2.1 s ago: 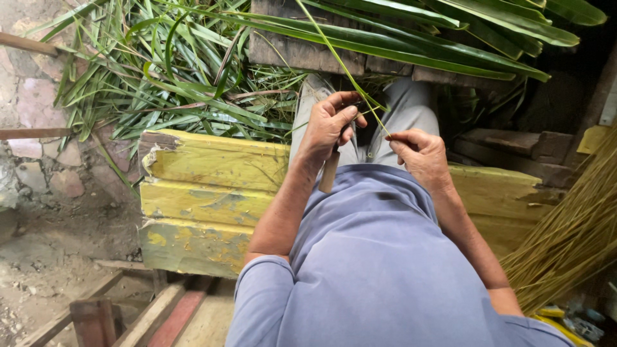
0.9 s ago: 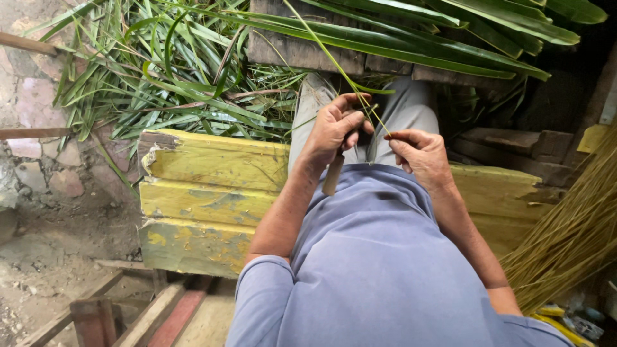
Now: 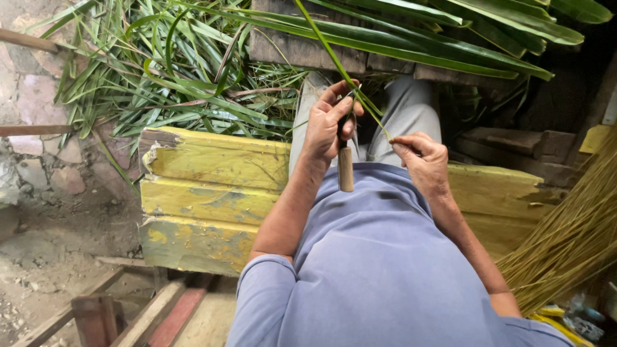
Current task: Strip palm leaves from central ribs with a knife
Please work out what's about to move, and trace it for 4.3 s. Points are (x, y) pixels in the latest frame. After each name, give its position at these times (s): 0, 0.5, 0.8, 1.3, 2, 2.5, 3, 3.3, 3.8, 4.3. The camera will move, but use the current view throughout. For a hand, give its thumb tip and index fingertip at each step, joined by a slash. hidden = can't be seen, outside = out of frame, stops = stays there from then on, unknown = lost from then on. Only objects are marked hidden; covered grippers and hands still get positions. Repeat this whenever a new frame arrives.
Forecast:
knife with wooden handle: (345, 150) (340, 145) (318, 133) (265, 121) (342, 160) (314, 143) (226, 126) (191, 140) (268, 160) (345, 180)
thin palm rib with green leaf strips: (355, 90) (352, 93) (356, 108) (388, 129) (385, 132) (391, 144) (409, 159) (414, 149) (375, 125) (366, 117)
left hand: (350, 98)/(352, 82) (342, 94)/(345, 82) (311, 78)/(314, 64) (252, 74)/(245, 68) (350, 113)/(349, 105) (312, 97)/(307, 88) (203, 87)/(205, 78) (154, 86)/(169, 97) (209, 68)/(171, 53) (367, 134)/(371, 117)
right hand: (393, 145)/(394, 139) (398, 156)/(397, 150) (417, 170)/(415, 167) (426, 161)/(425, 156) (403, 145)/(401, 143) (418, 160)/(413, 157) (439, 170)/(437, 170) (450, 172)/(446, 169) (405, 156)/(402, 156) (392, 150)/(391, 145)

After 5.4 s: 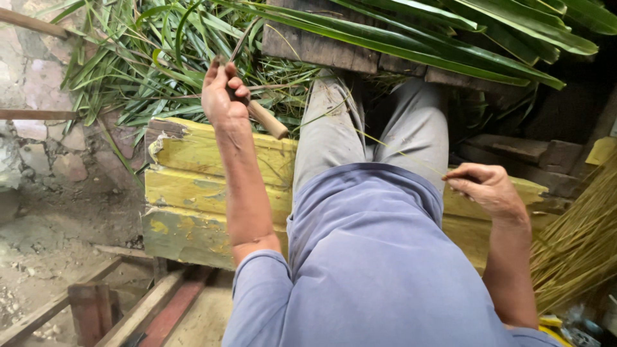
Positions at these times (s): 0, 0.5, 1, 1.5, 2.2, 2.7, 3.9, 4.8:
knife with wooden handle: (249, 104) (342, 165) (359, 165) (315, 133) (248, 119) (309, 151) (321, 146) (326, 154)
thin palm rib with green leaf strips: (415, 162) (400, 118) (400, 127) (408, 142) hidden hidden hidden hidden
thin yellow-green palm rib: hidden hidden hidden hidden hidden hidden (354, 110) (365, 125)
left hand: (222, 70)/(218, 59) (361, 115)/(355, 98) (376, 114)/(378, 102) (308, 78)/(308, 68) (224, 84)/(221, 74) (308, 101)/(309, 88) (319, 97)/(321, 89) (343, 105)/(346, 95)
right hand: (450, 183)/(447, 178) (416, 145)/(421, 136) (412, 144)/(414, 136) (436, 165)/(438, 159) (597, 168)/(614, 166) unknown

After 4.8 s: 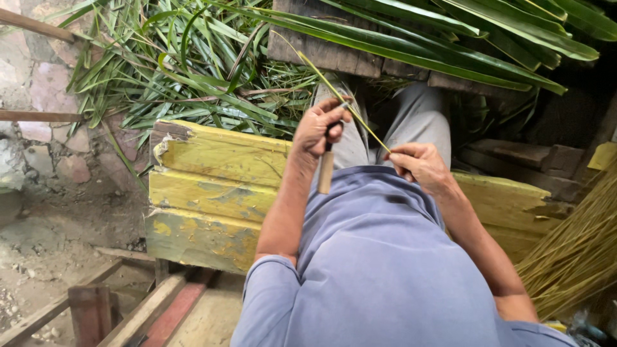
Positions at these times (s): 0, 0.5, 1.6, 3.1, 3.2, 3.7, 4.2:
knife with wooden handle: (328, 156) (308, 143) (331, 160) (327, 155) (304, 143) (303, 134) (350, 177)
thin yellow-green palm rib: (366, 128) (374, 145) (377, 141) (381, 135) (382, 140) (374, 144) (391, 119)
left hand: (345, 109)/(348, 98) (313, 94)/(308, 87) (346, 112)/(347, 100) (339, 102)/(336, 84) (313, 91)/(309, 77) (285, 85)/(284, 81) (373, 128)/(375, 113)
right hand: (392, 156)/(387, 153) (409, 176)/(404, 172) (403, 166)/(397, 161) (409, 163)/(405, 159) (414, 171)/(409, 165) (402, 166)/(398, 163) (414, 150)/(409, 148)

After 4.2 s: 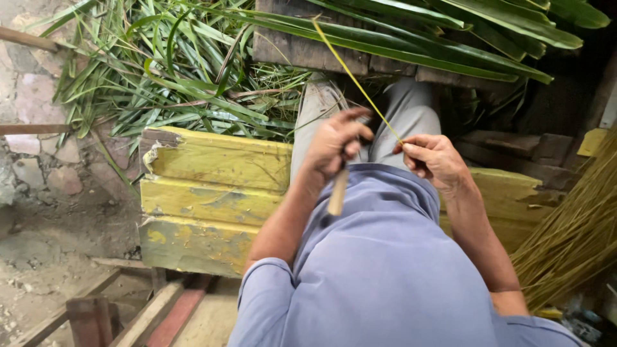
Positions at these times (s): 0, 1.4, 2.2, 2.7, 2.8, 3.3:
knife with wooden handle: (342, 175) (328, 164) (284, 119) (291, 119) (290, 119) (310, 147)
thin yellow-green palm rib: (381, 116) (385, 142) (545, 214) hidden hidden hidden
left hand: (363, 125)/(364, 111) (347, 111)/(338, 102) (286, 70)/(278, 69) (300, 70)/(292, 67) (301, 73)/(293, 72) (316, 105)/(314, 108)
right hand: (405, 146)/(400, 144) (409, 165)/(403, 160) (591, 223)/(600, 214) (577, 268)/(583, 264) (572, 270)/(576, 266) (537, 194)/(541, 185)

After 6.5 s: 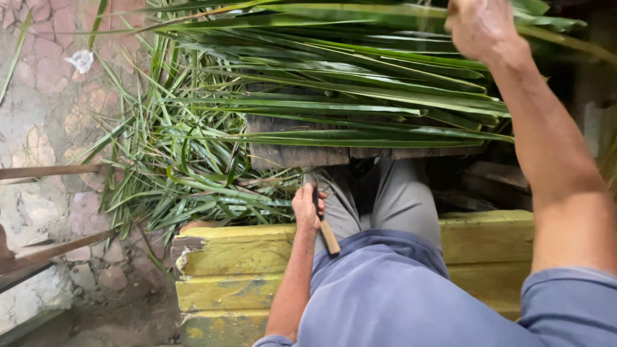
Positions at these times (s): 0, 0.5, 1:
knife with wooden handle: (323, 224) (339, 245) (304, 247)
long green palm leaf: (395, 13) (272, 144) (286, 204)
left hand: (308, 183)/(313, 191) (334, 197)/(331, 186) (291, 202)/(290, 204)
right hand: (448, 37)/(445, 31) (375, 185)/(370, 177) (407, 220)/(399, 219)

